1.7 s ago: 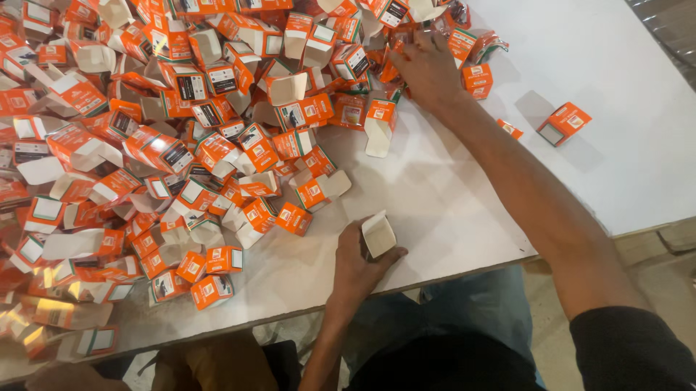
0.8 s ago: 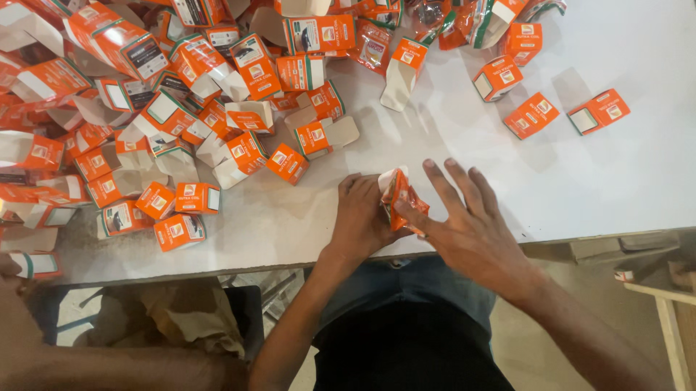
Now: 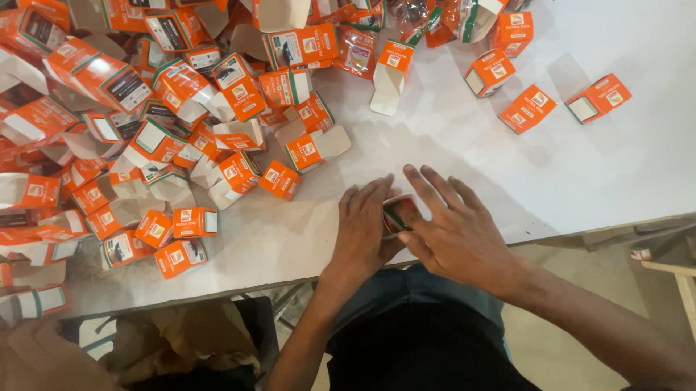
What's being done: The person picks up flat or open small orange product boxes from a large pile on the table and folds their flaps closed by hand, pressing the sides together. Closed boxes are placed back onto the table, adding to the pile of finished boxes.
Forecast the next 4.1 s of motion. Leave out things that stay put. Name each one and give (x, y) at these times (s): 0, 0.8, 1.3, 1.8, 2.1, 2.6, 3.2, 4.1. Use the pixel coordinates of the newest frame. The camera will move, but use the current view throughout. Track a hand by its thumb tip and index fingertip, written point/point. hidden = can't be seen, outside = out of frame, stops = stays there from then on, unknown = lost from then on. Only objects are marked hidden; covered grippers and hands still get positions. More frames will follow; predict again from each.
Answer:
small orange box with black label: (399, 214) (399, 216) (403, 214) (401, 216) (411, 207) hidden hidden (480, 107)
small orange box: (391, 71) (391, 71) (391, 71) (391, 71) (391, 71) (392, 76) (385, 236) (395, 231)
orange plastic packet: hidden hidden hidden hidden (421, 17) (421, 17) (421, 90) (392, 236)
left hand: (413, 239)/(392, 187) (405, 234)/(399, 223) (396, 238)/(398, 220) (414, 260)/(396, 230) (413, 233)/(411, 210) (403, 95)/(400, 87) (403, 249)/(388, 217) (409, 249)/(390, 178)
right hand: (408, 233)/(408, 209) (417, 235)/(410, 227) (413, 229)/(404, 210) (417, 235)/(407, 221) (413, 230)/(416, 217) (454, 76)/(453, 30) (430, 93)/(423, 75) (425, 250)/(393, 223)

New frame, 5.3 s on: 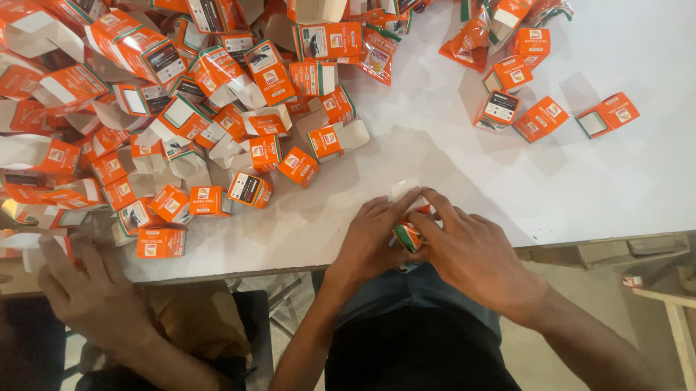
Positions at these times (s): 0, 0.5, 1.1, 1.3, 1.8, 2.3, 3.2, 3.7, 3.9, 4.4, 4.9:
small orange box: (410, 217) (409, 218) (404, 214) (407, 212) (399, 213) (398, 213) (395, 221) (394, 214) (393, 212) (394, 220) (397, 220)
orange plastic packet: (412, 229) (432, 221) (404, 221) (402, 220) (398, 217) hidden hidden hidden hidden hidden hidden
left hand: (422, 255)/(416, 189) (420, 244)/(412, 184) (413, 247)/(408, 186) (413, 240)/(406, 185) (399, 231)/(381, 197) (393, 228)/(389, 209) (386, 238)/(392, 218) (386, 235)/(387, 222) (385, 230)/(386, 217) (386, 245)/(383, 236) (397, 249)/(386, 239)
right hand: (426, 254)/(411, 214) (434, 238)/(444, 211) (416, 230)/(415, 209) (412, 242)/(403, 217) (408, 246)/(418, 201) (396, 244)/(410, 214) (405, 237)/(415, 230) (402, 234)/(397, 219) (400, 231)/(396, 220) (400, 238)/(395, 228) (403, 238)/(397, 228)

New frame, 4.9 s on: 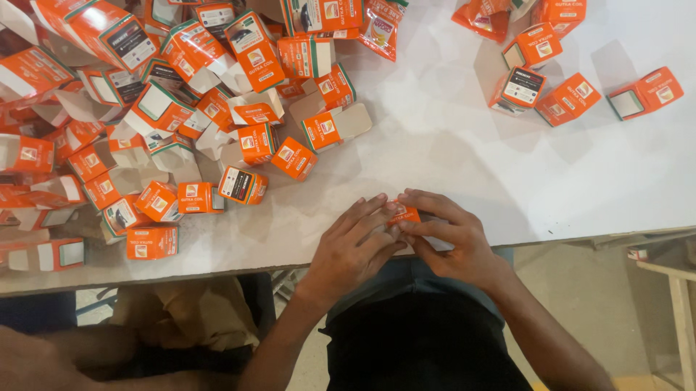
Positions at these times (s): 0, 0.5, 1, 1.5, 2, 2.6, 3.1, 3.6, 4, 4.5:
small orange box: (402, 214) (479, 107) (481, 81) stops
small orange box: (329, 128) (335, 125) (378, 179) (391, 192) (397, 202) (402, 202) (407, 196) (394, 185) (392, 173) (383, 165)
orange plastic packet: (483, 16) (483, 16) (462, 4) (446, 196) (407, 203) (402, 207) (409, 196) (396, 192) hidden hidden
left hand: (402, 246)/(391, 236) (336, 162)/(338, 131) (391, 198)/(371, 199) (406, 209)/(398, 168) (417, 217)/(401, 172) (409, 221)/(409, 176) (415, 216)/(400, 180) (399, 205)/(372, 175) (392, 187)/(384, 162) (373, 170)/(379, 158)
right hand: (409, 233)/(402, 225) (473, 150)/(474, 118) (473, 3)/outside (456, 191)/(475, 161) (412, 217)/(420, 180) (415, 207)/(407, 197) (418, 217)/(402, 195) (406, 220)/(411, 171) (407, 202)/(404, 174) (397, 193)/(394, 168)

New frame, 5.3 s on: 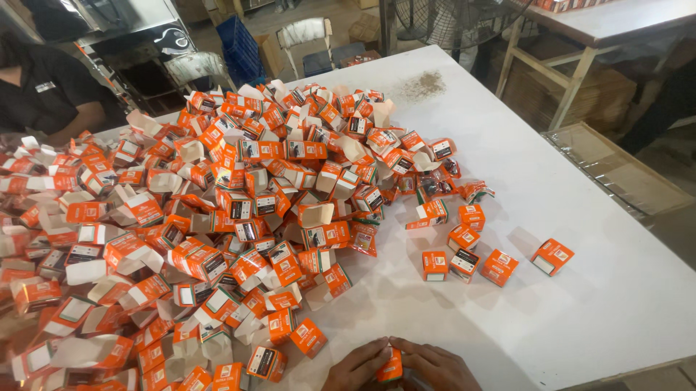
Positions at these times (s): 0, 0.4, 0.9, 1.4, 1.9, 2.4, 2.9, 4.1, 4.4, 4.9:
small orange box: (389, 364) (388, 368) (392, 374) (392, 370) (502, 298) stops
small orange box: (431, 213) (431, 213) (431, 213) (431, 213) (428, 224) (366, 337) (375, 383) (405, 371) (408, 369) (412, 381)
orange plastic packet: (362, 238) (362, 238) (362, 238) (362, 238) (362, 238) (362, 238) (355, 251) (420, 379) stops
left hand: (385, 380)/(386, 354) (391, 363)/(386, 344) outside/(391, 379) outside (360, 324)/(335, 300) (384, 346)/(340, 301) (398, 389)/(365, 358) outside/(394, 341) outside/(393, 337) outside/(393, 341)
right hand: (406, 382)/(402, 366) (397, 370)/(385, 343) (401, 390)/(393, 371) outside/(394, 377) (411, 262)/(405, 240) (361, 342)/(360, 316) (365, 264)/(356, 243) outside/(423, 379) outside/(419, 360) outside/(417, 365)

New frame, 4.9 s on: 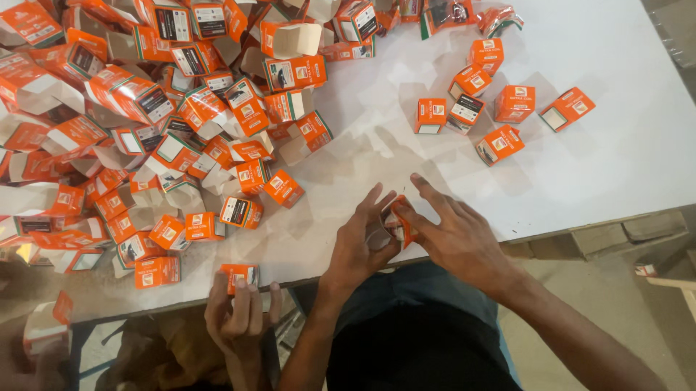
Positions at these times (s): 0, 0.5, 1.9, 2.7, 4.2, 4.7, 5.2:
small orange box: (391, 220) (388, 213) (395, 201) (395, 224) (445, 126) stops
small orange box: (312, 130) (312, 130) (312, 130) (312, 130) (363, 163) (397, 220) (410, 218)
orange plastic packet: hidden hidden hidden hidden (389, 10) (474, 196) (441, 219)
left hand: (398, 236)/(375, 185) (399, 234)/(367, 185) (390, 228)/(389, 200) (393, 239)/(391, 228) (375, 199)/(369, 175) (417, 222)/(410, 212) (429, 241)/(403, 183)
right hand: (411, 239)/(398, 207) (395, 226)/(396, 204) (401, 229)/(395, 199) (404, 235)/(399, 214) (386, 34)/(379, 7) (478, 194)/(488, 169) (438, 227)/(454, 221)

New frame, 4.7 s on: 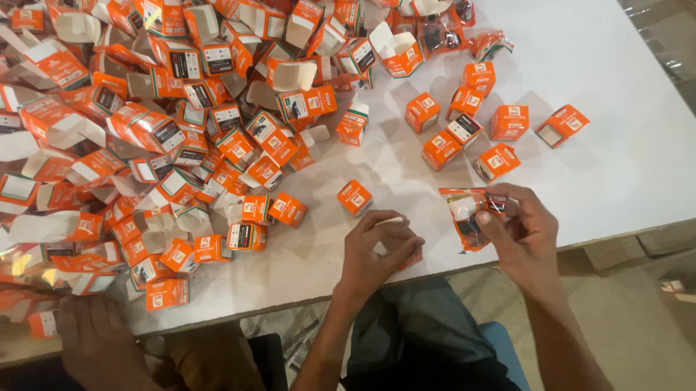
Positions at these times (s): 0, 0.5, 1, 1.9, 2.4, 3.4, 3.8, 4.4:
small orange box: (398, 241) (412, 238) (417, 242) (418, 229) (415, 234) (410, 235) (409, 235) (441, 174)
orange plastic packet: (474, 215) (441, 239) (426, 236) (420, 229) (417, 238) hidden hidden hidden
left hand: (419, 242)/(411, 232) (432, 261)/(404, 203) (434, 267)/(410, 205) (425, 262)/(396, 212) (416, 252)/(404, 224) (410, 257)/(410, 241) (416, 265)/(411, 255) (373, 158)/(345, 149)
right hand: (478, 213)/(487, 188) (438, 247)/(454, 241) (448, 261)/(426, 232) (416, 267)/(414, 227) (420, 263)/(422, 221) (426, 249)/(417, 237) (426, 254)/(419, 243) (445, 172)/(449, 157)

